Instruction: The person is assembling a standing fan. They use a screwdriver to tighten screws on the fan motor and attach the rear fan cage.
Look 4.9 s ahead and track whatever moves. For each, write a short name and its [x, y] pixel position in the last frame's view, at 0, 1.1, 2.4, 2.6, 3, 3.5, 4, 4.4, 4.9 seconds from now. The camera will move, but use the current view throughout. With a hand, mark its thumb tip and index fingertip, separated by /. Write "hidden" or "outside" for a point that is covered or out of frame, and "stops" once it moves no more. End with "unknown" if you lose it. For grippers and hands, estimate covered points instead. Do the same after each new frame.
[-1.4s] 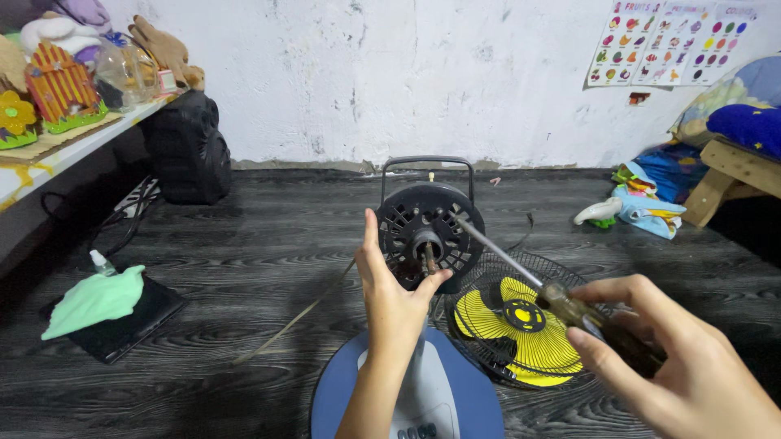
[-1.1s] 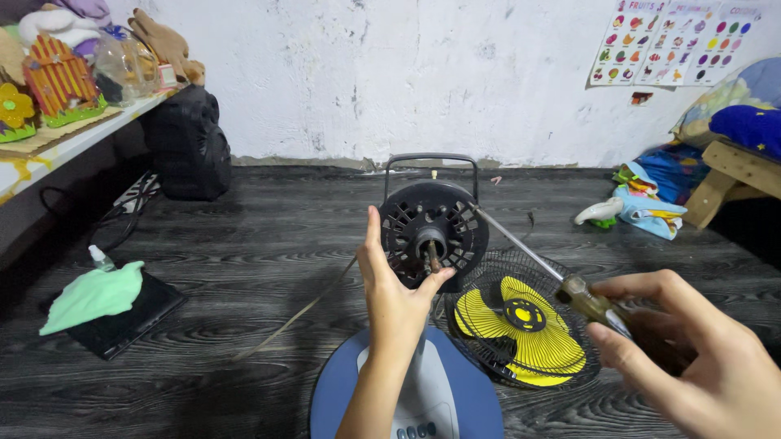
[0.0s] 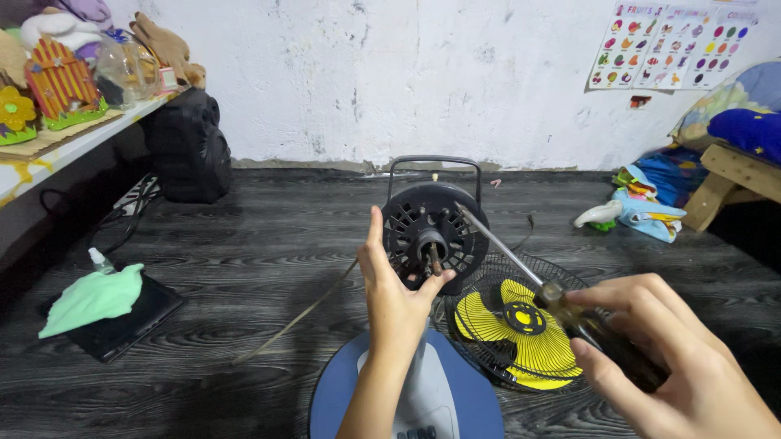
screwdriver with translucent dark handle: [556, 300] [527, 307] [515, 297] [516, 297] [515, 297] [512, 294] [505, 291] [498, 285] [488, 281]
left hand: [453, 274]/[373, 209] [452, 272]/[370, 211] [453, 274]/[374, 214] [456, 274]/[373, 216] [454, 274]/[389, 218] [452, 275]/[427, 226] [454, 272]/[429, 225] [453, 274]/[426, 224] [449, 271]/[423, 222]
right hand: [582, 352]/[580, 305] [553, 353]/[546, 309] [541, 355]/[523, 300] [544, 357]/[525, 303] [544, 357]/[523, 301] [542, 354]/[520, 301] [530, 350]/[509, 297] [525, 345]/[507, 289] [504, 339]/[508, 311]

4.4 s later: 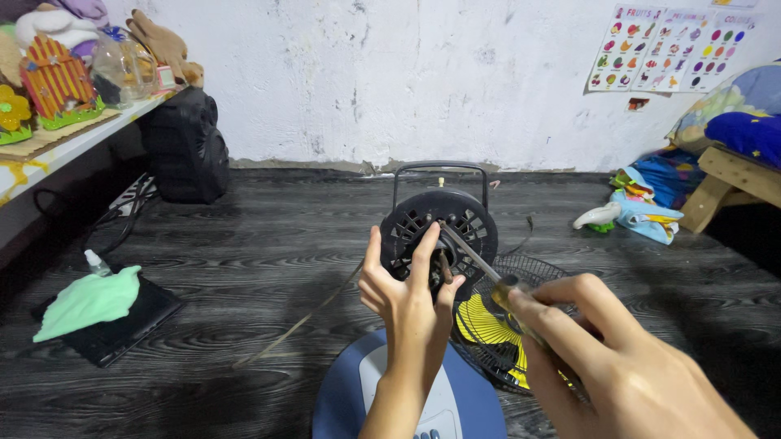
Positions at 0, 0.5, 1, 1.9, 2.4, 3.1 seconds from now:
screwdriver with translucent dark handle: [509, 293] [500, 289] [478, 278] [470, 306] [469, 289] [470, 291]
right hand: [537, 356]/[519, 297] [516, 349]/[521, 321] [467, 357]/[486, 331] [466, 389]/[458, 381] [489, 377]/[480, 362] [484, 392]/[481, 371]

